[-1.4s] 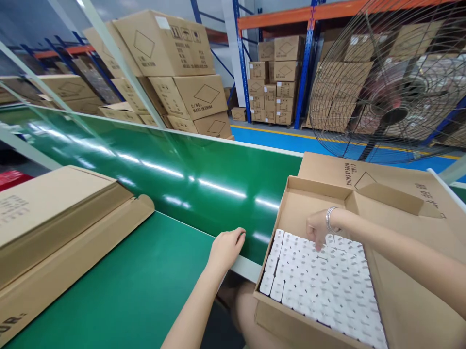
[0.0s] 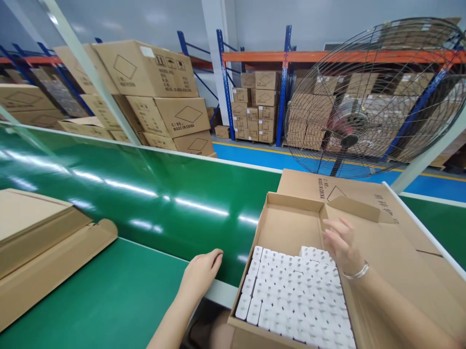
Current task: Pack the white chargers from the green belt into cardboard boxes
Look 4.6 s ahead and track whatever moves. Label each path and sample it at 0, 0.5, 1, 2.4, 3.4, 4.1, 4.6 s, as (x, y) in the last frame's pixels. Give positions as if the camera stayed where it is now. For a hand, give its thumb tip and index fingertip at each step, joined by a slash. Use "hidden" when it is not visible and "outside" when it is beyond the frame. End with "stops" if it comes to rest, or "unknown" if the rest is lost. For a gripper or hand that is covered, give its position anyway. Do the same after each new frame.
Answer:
right hand: (324, 236)/(320, 225) (304, 231)/(298, 232) (300, 239)/(296, 250) (304, 236)/(301, 253) (300, 247)/(299, 259) (294, 250)/(294, 260) (299, 244)/(296, 250)

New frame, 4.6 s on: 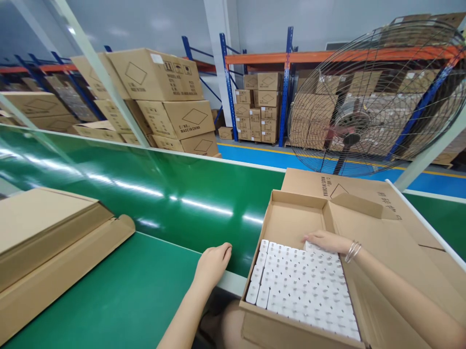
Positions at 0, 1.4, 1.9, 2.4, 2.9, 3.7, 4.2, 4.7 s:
right hand: (304, 236)/(301, 244) (301, 233)/(298, 247) (301, 236)/(297, 252) (304, 237)/(295, 243) (332, 229)/(319, 232) (319, 315)/(300, 279) (309, 309)/(292, 279) (307, 311)/(290, 280)

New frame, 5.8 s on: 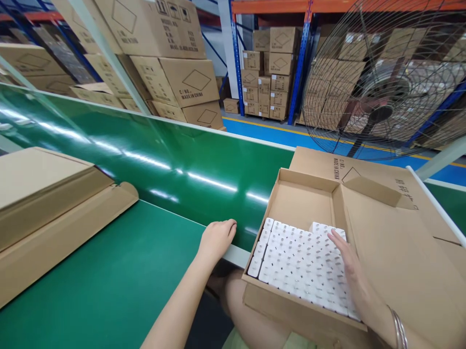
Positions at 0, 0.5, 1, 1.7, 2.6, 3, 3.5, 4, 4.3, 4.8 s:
left hand: (234, 224)/(236, 225) (234, 221)/(237, 224) (234, 221)/(236, 226) (233, 222)/(236, 226) (234, 223)/(235, 225) (234, 220)/(239, 217) (267, 242)/(266, 240) (264, 239)/(262, 243) (268, 238)/(266, 246) (296, 247)/(292, 257)

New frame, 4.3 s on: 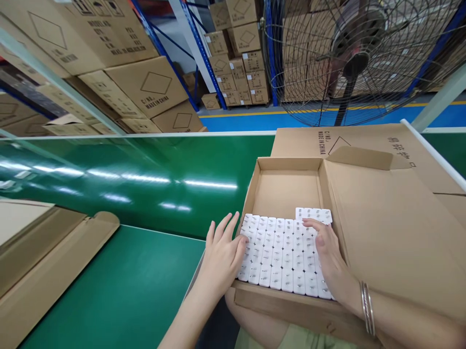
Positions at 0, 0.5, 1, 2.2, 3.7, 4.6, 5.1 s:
left hand: (242, 239)/(247, 245) (272, 241)/(273, 251) (317, 254)/(315, 255) (237, 236)/(242, 241) (302, 208)/(304, 212) (325, 196)/(319, 212) (240, 226)/(249, 233)
right hand: (318, 237)/(303, 227) (318, 236)/(304, 225) (321, 238)/(308, 223) (320, 236)/(306, 226) (324, 236)/(311, 223) (328, 232)/(317, 220) (326, 231)/(314, 223)

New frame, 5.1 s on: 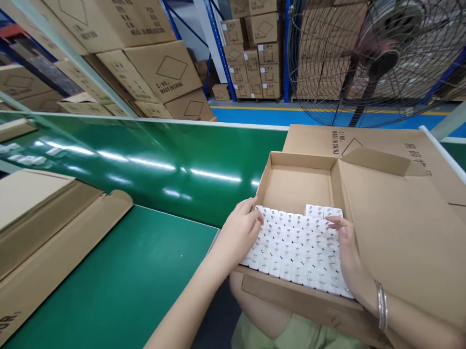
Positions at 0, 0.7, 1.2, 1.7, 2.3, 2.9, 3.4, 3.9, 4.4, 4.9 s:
left hand: (256, 216)/(263, 224) (251, 229)/(255, 234) (271, 234)/(273, 241) (330, 251)/(326, 254) (260, 227)/(263, 232) (257, 230)/(258, 237) (306, 243)/(305, 252) (308, 237)/(311, 242) (247, 228)/(254, 231) (271, 234)/(280, 241)

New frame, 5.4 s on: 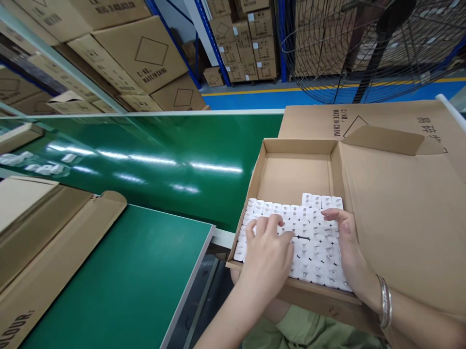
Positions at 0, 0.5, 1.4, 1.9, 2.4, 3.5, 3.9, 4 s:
left hand: (281, 237)/(291, 239) (321, 186)/(318, 199) (317, 181)/(315, 199) (297, 192)/(303, 192) (235, 236)/(243, 243) (280, 253)/(283, 264) (268, 247)/(275, 259) (254, 244)/(261, 252)
right hand: (346, 224)/(326, 215) (343, 222)/(326, 214) (343, 222)/(326, 214) (343, 222)/(325, 215) (342, 222)/(324, 216) (344, 223)/(324, 217) (337, 225)/(321, 219) (333, 226)/(318, 219)

